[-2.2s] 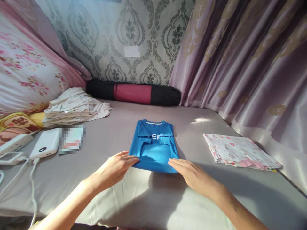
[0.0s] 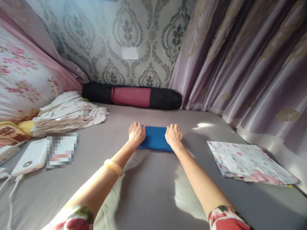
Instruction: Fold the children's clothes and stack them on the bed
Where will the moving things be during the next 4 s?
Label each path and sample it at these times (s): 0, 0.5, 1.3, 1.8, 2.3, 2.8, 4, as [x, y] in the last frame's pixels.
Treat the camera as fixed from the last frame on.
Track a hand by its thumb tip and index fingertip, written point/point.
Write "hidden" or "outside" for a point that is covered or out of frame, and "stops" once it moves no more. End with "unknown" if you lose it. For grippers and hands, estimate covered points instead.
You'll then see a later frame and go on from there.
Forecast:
left hand: [145, 127]/[141, 126] [152, 138]/[152, 130] [151, 134]/[148, 127] [147, 132]/[143, 126] [140, 135]/[139, 129] [134, 134]/[137, 129] [144, 138]/[143, 130]
right hand: [168, 128]/[169, 128] [155, 139]/[153, 131] [159, 134]/[160, 128] [163, 134]/[166, 128] [148, 139]/[150, 132] [139, 135]/[141, 128] [152, 134]/[152, 127]

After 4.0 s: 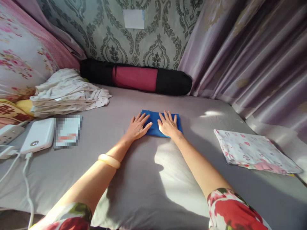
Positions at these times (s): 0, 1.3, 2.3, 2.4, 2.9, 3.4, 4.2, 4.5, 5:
blue children's T-shirt: [157, 124] [161, 124] [171, 109] [167, 117] [164, 123] stops
left hand: [151, 123]/[149, 115] [150, 115]/[149, 113] [146, 108]/[153, 106] [144, 117]/[151, 116] [151, 117]/[155, 114] [161, 120]/[161, 113] [159, 118]/[154, 111] [153, 123]/[148, 115] [151, 125]/[145, 116]
right hand: [158, 120]/[159, 113] [176, 118]/[172, 113] [188, 116]/[180, 112] [186, 124]/[176, 121] [174, 118]/[170, 117] [164, 121]/[163, 113] [170, 119]/[173, 113] [169, 119]/[173, 113] [159, 119]/[161, 113]

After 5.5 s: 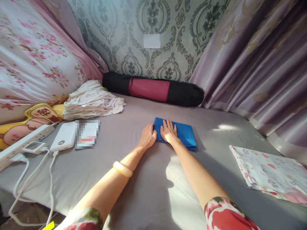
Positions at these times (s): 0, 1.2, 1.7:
left hand: [154, 130]/[155, 124] [157, 129]/[158, 123] [160, 134]/[160, 128]
right hand: [162, 127]/[164, 121] [163, 126]/[164, 119] [174, 127]/[176, 122]

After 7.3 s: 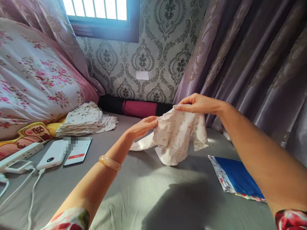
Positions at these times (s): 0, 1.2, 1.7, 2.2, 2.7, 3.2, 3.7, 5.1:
white patterned long-sleeve baby shirt: [175, 134] [166, 129] [158, 122] [160, 122] [168, 117] [172, 123] [155, 156] [157, 152]
left hand: [160, 122]/[163, 121] [148, 106]/[148, 107] [147, 102]/[143, 101] [152, 100]/[148, 102] [151, 98]/[148, 102] [138, 95]/[139, 92] [146, 128]/[144, 130] [164, 136]/[166, 135]
right hand: [176, 109]/[179, 113] [192, 113]/[189, 114] [176, 103]/[179, 104] [178, 107]/[180, 108] [182, 101]/[181, 102] [195, 99]/[193, 99] [169, 132]/[169, 133] [182, 154]/[186, 150]

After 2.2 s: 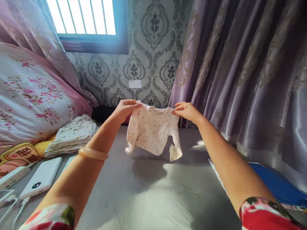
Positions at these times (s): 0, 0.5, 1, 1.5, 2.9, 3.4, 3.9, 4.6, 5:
white patterned long-sleeve baby shirt: [153, 130] [162, 124] [163, 132] [153, 164] [155, 160] [154, 159] [154, 160] [153, 157] [154, 157]
left hand: [144, 108]/[141, 110] [143, 106]/[141, 109] [127, 105]/[129, 102] [142, 136]/[140, 138] [161, 142]/[163, 140] [173, 148]/[171, 142] [169, 150]/[166, 141] [118, 164]/[117, 165] [106, 139]/[103, 141]
right hand: [171, 112]/[173, 113] [175, 106]/[174, 107] [184, 106]/[183, 105] [166, 137]/[166, 138] [181, 159]/[184, 155] [199, 148]/[196, 148] [171, 146]/[171, 141] [140, 141]/[138, 140] [131, 143]/[135, 138]

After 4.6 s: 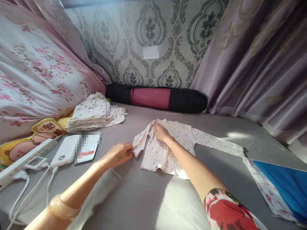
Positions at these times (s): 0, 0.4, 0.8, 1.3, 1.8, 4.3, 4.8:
left hand: [132, 150]/[131, 152] [120, 121]/[117, 124] [135, 139]/[131, 143] [146, 161]/[141, 164] [143, 151]/[141, 152] unknown
right hand: [156, 127]/[153, 126] [146, 128]/[149, 123] [174, 127]/[171, 127] [192, 168]/[195, 172] [195, 165]/[198, 166] [202, 118]/[201, 118] [170, 124]/[170, 123]

